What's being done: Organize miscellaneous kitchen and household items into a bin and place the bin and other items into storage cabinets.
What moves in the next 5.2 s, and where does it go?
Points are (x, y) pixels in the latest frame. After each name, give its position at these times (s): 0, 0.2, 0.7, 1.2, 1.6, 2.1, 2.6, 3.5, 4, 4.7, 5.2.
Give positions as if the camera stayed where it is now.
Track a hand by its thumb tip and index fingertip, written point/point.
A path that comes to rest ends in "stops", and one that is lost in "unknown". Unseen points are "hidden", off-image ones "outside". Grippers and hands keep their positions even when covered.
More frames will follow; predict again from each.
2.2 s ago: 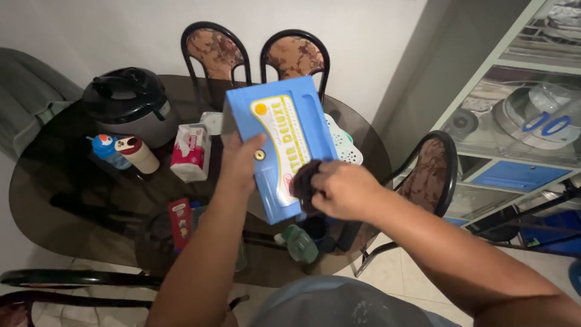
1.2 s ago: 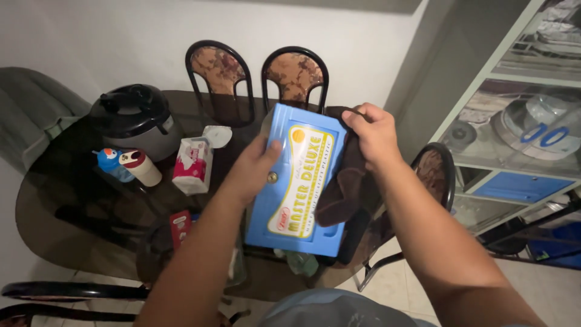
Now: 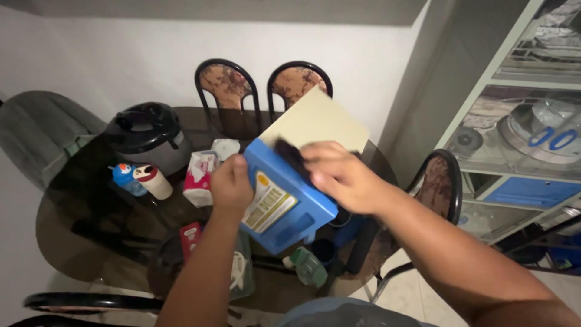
beige drawer bin with blue front: (301, 163) (298, 169) (320, 191) (317, 185) (313, 183) (314, 178) (296, 168) (277, 102) (264, 109) (299, 136) (272, 142)
dark brown cloth: (292, 156) (303, 161) (367, 137) (296, 148) (368, 137) (320, 146) (378, 108) (343, 138) (368, 56) (344, 70) (339, 186)
left hand: (241, 158)/(248, 166) (243, 161)/(253, 172) (260, 179)/(272, 184) (266, 178)/(267, 182) (249, 169)/(259, 176) (245, 168)/(258, 179) (199, 166)/(226, 164) (218, 145)/(246, 127) (206, 148)/(238, 130) (245, 143)/(259, 147) (287, 187)/(262, 168)
right hand: (315, 176)/(314, 175) (329, 184)/(315, 181) (355, 112)/(361, 123) (301, 169)/(304, 136) (362, 115)/(358, 112) (319, 177)/(295, 156) (363, 89)/(341, 86) (342, 154)/(322, 140) (371, 44)/(371, 33) (350, 66)/(328, 71) (340, 138)/(310, 152)

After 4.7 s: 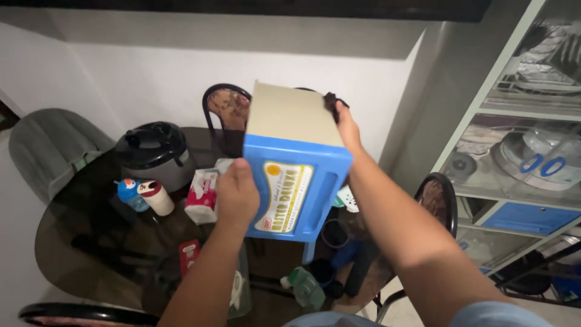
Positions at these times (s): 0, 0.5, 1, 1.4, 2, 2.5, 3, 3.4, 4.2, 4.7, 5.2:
beige drawer bin with blue front: (292, 159) (268, 164) (261, 174) (272, 174) (258, 172) (260, 171) (263, 187) (258, 194) (261, 197) (252, 206) (251, 211)
dark brown cloth: (333, 104) (331, 211) (337, 245) (365, 223) (378, 243) (378, 243) (378, 243) (378, 243) (378, 243) (378, 243) hidden
light blue plastic spoon: hidden hidden hidden hidden (292, 199) (296, 194) (306, 202) (310, 196) stops
left hand: (243, 162)/(256, 168) (279, 206)/(257, 188) (284, 218)/(262, 205) (291, 225)/(271, 210) (275, 220)/(250, 218) (280, 220)/(257, 216) (286, 225)/(271, 219) (282, 233)/(270, 223) (256, 223)/(250, 226) (248, 238)/(239, 241) (180, 258)/(188, 253)
right hand: (339, 101)/(320, 104) (331, 165)/(303, 177) (334, 202)/(329, 203) (360, 193)/(363, 191) (308, 209)/(310, 204) (290, 221)/(283, 207) (307, 197)/(306, 196) (294, 198)/(294, 204) (279, 214)/(275, 200) (270, 236)/(274, 231) (274, 232)/(276, 230)

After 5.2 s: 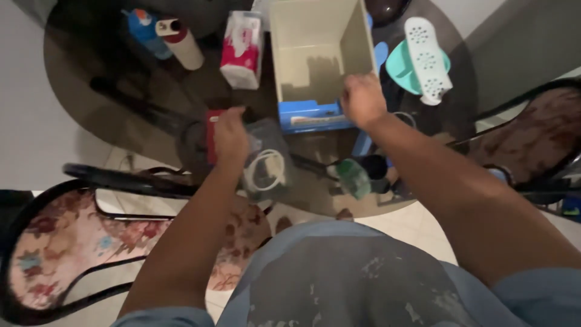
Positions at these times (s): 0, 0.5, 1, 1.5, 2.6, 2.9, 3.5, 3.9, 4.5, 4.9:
beige drawer bin with blue front: (322, 62) (319, 64) (319, 64) (319, 64) (319, 64) (319, 64) outside (347, 6) (321, 39) (321, 39)
clear lidded container with white cord: (265, 162) (257, 160) (252, 144) outside (326, 61) (327, 61) (329, 64) (330, 75) (323, 77) (323, 77)
red cartoon case stacked with a blue case: (215, 134) (215, 134) (215, 134) (215, 134) (215, 134) (215, 134) (215, 134) (215, 134) (236, 118) (226, 129)
left hand: (236, 111)/(244, 106) (251, 166)/(250, 169) (232, 152)/(225, 154) (300, 29)/(290, 28) (312, 76)/(310, 65) (313, 74)/(310, 64) (315, 80)/(313, 70) (315, 91)/(313, 82) (254, 111)/(245, 112) (240, 142)/(213, 133)
right hand: (344, 94)/(348, 91) (274, 172)/(276, 169) (276, 169)/(287, 156) outside (329, 61)/(331, 55) (330, 65)/(325, 56) (345, 71)/(332, 58) (343, 85)/(327, 65) (327, 76)/(322, 70) (289, 119)/(284, 113)

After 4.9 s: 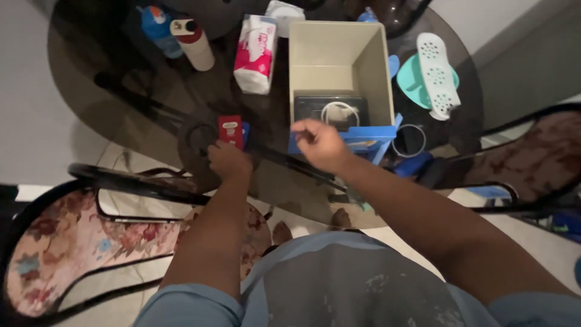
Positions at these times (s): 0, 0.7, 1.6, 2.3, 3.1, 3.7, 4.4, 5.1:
red cartoon case stacked with a blue case: (231, 133) (240, 116) (351, 94) (323, 92) (321, 113) (312, 130) (315, 126) (318, 124)
light blue flat case: (388, 141) (388, 141) (388, 141) (381, 136) (362, 25) (308, 78) (307, 103) (313, 106)
left hand: (246, 152)/(219, 143) (263, 133)/(233, 118) (343, 81)/(337, 80) (316, 81)/(307, 79) (315, 98)/(305, 95) (299, 124)/(293, 122) (296, 122)/(291, 117) (302, 115)/(305, 113)
right hand: (298, 138)/(293, 131) (293, 134)/(290, 126) (392, 72)/(389, 70) (378, 140)/(385, 140) (374, 56)/(382, 31) (326, 84)/(323, 67) (327, 100)/(313, 92) (320, 102)/(311, 97)

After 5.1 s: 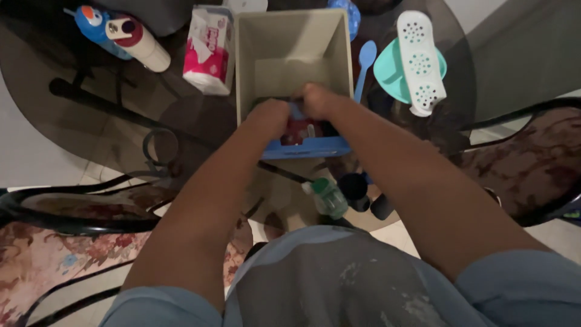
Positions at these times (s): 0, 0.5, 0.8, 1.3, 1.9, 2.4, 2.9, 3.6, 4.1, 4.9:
light blue flat case: (294, 111) (282, 107) (284, 108) (297, 119) stops
long black case: (382, 206) (382, 206) (382, 206) (382, 206) (382, 206) (382, 206) (382, 206) (464, 167) (464, 161) (516, 131)
dark blue oblong case: (407, 204) (407, 204) (407, 204) (407, 204) (407, 204) (407, 204) (407, 204) (407, 204) (470, 130) (535, 108)
left hand: (280, 126)/(284, 123) (279, 135)/(282, 130) (281, 136)/(286, 128) (283, 130)/(282, 126) (279, 122)/(277, 122) (330, 126)/(320, 128) (342, 138)/(332, 143) (402, 147)/(410, 132) (395, 149)/(391, 139) (415, 138)/(393, 121)
right hand: (300, 107)/(291, 102) (308, 103)/(297, 95) (302, 97)/(295, 93) (305, 114)/(298, 107) (305, 90)/(307, 85) (388, 91)/(385, 88) (421, 155)/(417, 159) (413, 160)/(440, 165) (413, 163)/(426, 165) (442, 129)/(439, 123)

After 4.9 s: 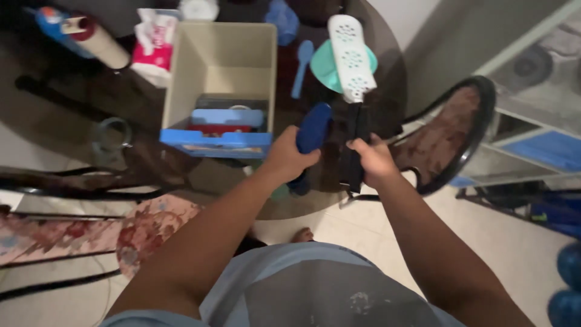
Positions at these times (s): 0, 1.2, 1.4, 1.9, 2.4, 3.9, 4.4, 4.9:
long black case: (356, 148) (73, 127) (82, 124) (100, 115) (99, 115) (117, 109) (114, 111) (102, 90)
dark blue oblong case: (312, 132) (135, 92) (140, 95) (141, 98) (139, 97) (144, 99) (146, 103) (174, 124)
left hand: (319, 153)/(302, 137) (148, 110)/(132, 103) (150, 112)/(139, 108) (153, 116)/(139, 111) (150, 115)/(138, 112) (154, 118)/(142, 113) (156, 121)/(143, 115) (162, 150)/(154, 125)
right hand: (351, 143)/(352, 138) (204, 144)/(196, 123) (212, 140)/(202, 123) (212, 132)/(206, 116) (212, 134)/(210, 120) (212, 125)/(212, 105) (211, 132)/(208, 112) (210, 120)/(212, 98)

